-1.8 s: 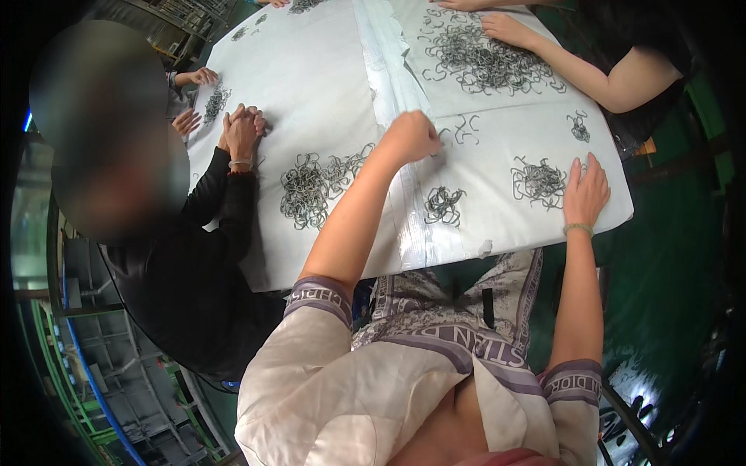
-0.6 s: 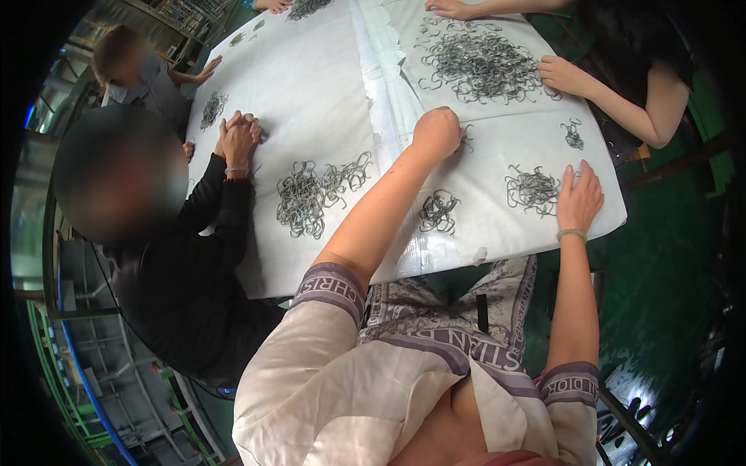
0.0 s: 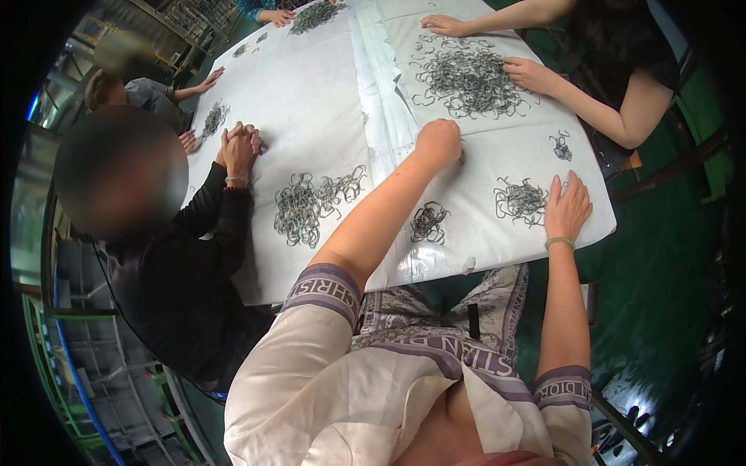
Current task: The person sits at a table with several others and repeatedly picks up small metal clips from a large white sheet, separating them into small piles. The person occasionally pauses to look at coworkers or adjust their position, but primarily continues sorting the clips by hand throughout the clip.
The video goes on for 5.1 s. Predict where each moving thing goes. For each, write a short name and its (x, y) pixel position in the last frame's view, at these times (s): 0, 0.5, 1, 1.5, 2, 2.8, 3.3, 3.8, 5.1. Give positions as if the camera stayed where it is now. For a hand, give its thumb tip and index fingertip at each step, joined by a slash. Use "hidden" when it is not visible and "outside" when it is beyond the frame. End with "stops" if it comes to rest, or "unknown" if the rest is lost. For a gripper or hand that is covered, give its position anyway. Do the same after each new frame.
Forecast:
left hand: (451, 143)/(446, 140) (443, 141)/(434, 141) (398, 209)/(394, 200) (397, 210)/(394, 202) (400, 209)/(398, 201) (396, 211)/(394, 204) (395, 210)/(394, 204) (398, 210)/(396, 203) (424, 154)/(425, 155)

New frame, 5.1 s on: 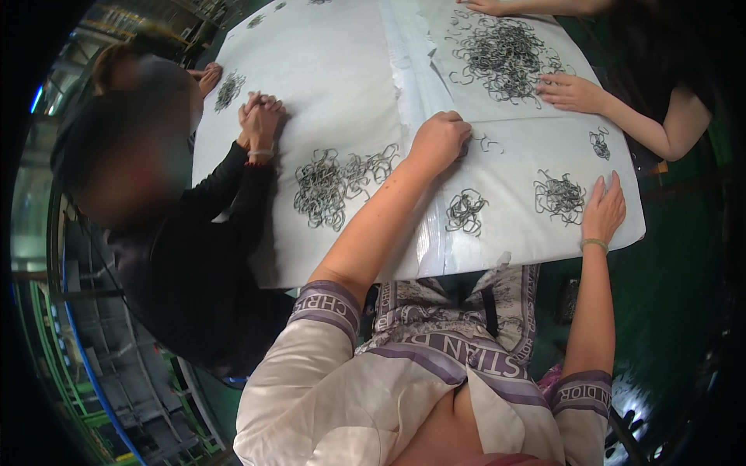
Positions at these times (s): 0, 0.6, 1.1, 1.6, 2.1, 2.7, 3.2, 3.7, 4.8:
curved metal clip: hidden (444, 116) (447, 150) (443, 153) stops
left hand: (462, 137)/(462, 137) (419, 139)/(416, 141) (428, 146)/(428, 142) (437, 139)/(435, 137) (391, 144)/(391, 138) (434, 143)/(428, 144) (432, 151)/(431, 152) (433, 158)/(431, 159) (425, 157)/(424, 151)

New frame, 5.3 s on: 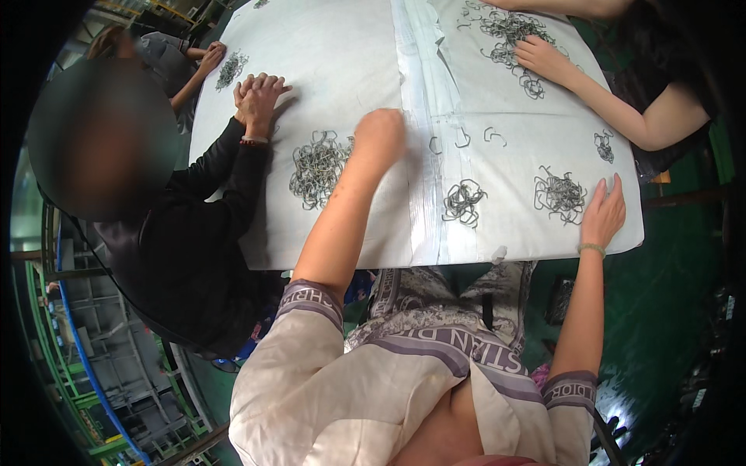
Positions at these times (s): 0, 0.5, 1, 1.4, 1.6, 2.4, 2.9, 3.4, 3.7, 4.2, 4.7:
curved metal clip: (434, 146) (434, 146) (434, 146) (434, 146) (434, 146) (434, 146) (436, 146) (444, 159) (453, 165) (448, 167) hidden
pair of curved metal clips: (494, 136) (494, 136) (494, 130) (486, 133) (470, 132) hidden hidden hidden hidden hidden hidden
left hand: (402, 136)/(398, 138) (462, 146)/(460, 146) (490, 147)/(486, 147) (481, 153)/(481, 152) (465, 155)/(464, 155) (423, 144)/(419, 137) (443, 157)/(435, 146) (442, 166)/(439, 159) (450, 166)/(445, 160) (394, 146)/(396, 140) (448, 194)/(441, 156)

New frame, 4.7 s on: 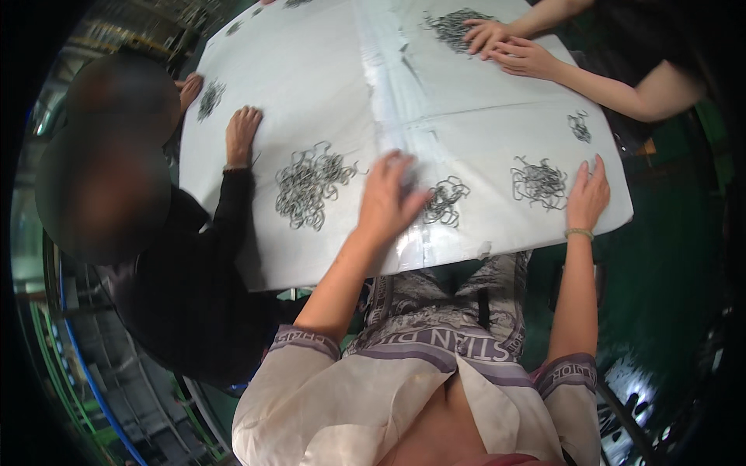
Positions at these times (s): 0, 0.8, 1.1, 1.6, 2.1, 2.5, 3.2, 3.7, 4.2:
small bunch of metal clips: (579, 127) (556, 113) (490, 129) (468, 142) (468, 142) (468, 142) (446, 137) (443, 146) (443, 146)
left hand: (427, 197)/(415, 161) (460, 192)/(464, 178) (453, 187)/(453, 175) (460, 170)/(455, 142) (450, 143)/(459, 140) (442, 124)/(454, 119) (432, 129)/(436, 124) (433, 122)/(441, 119) (425, 154)/(429, 144)
right hand: (585, 165)/(598, 157) (548, 112)/(559, 96) (497, 120)/(502, 104) (600, 150)/(607, 145) (591, 150)/(601, 144) stops

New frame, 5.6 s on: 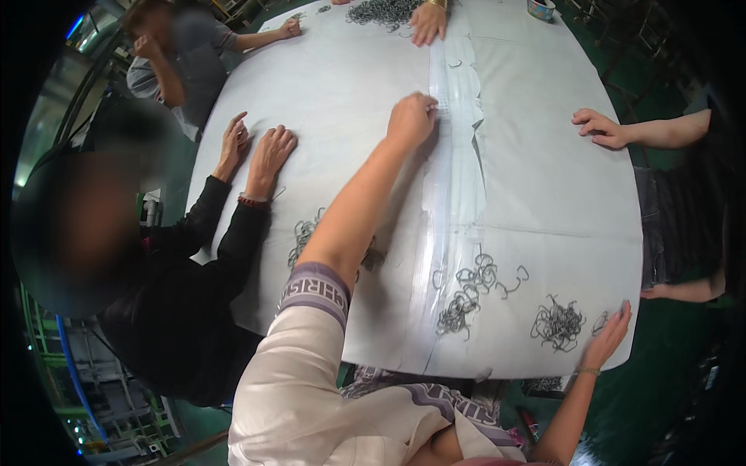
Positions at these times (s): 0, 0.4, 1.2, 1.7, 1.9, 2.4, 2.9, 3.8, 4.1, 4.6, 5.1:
small bunch of metal clips: (480, 275) (480, 275) (509, 284) (485, 298) (486, 294) (492, 290) hidden hidden hidden hidden hidden
left hand: (432, 111)/(437, 103) (458, 86)/(460, 86) (505, 263)/(513, 257) (483, 271)/(489, 266) (481, 268)/(484, 266) (481, 268)/(482, 266) (491, 297)/(500, 278) (480, 334)/(505, 296) (478, 334)/(503, 305) (475, 295)/(478, 288) (464, 285)/(464, 274)
right hand: (617, 315)/(627, 302) (618, 323)/(629, 309) (614, 300)/(627, 291) (615, 295)/(626, 288) (614, 295)/(625, 288) (613, 294)/(626, 288) (611, 292)/(625, 287) (612, 291)/(625, 285) (612, 292)/(625, 286) (601, 293)/(616, 290) (604, 295)/(620, 294)

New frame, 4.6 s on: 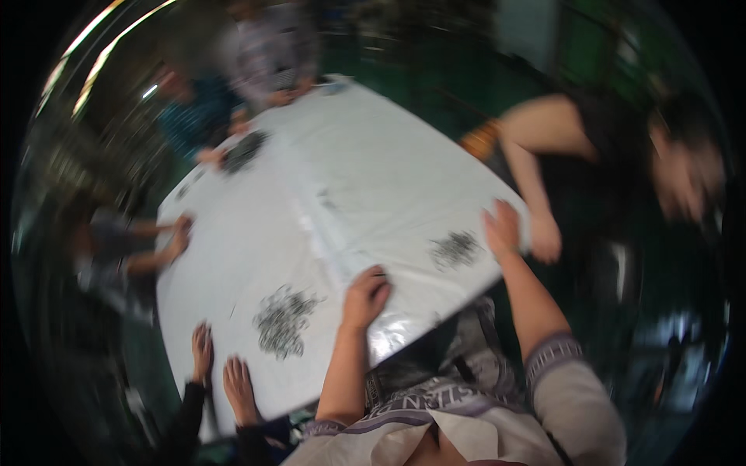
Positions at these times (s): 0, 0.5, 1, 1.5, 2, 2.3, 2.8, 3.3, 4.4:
left hand: (387, 285)/(385, 279) (375, 284)/(368, 277) (388, 284)/(379, 267) (397, 277)/(379, 253) (382, 276)/(367, 257) (357, 286)/(330, 276) (339, 279)/(309, 272) (337, 280)/(307, 274) unknown
right hand: (483, 210)/(495, 199) (479, 207)/(493, 196) (483, 209)/(497, 197) (489, 200)/(497, 189) stops

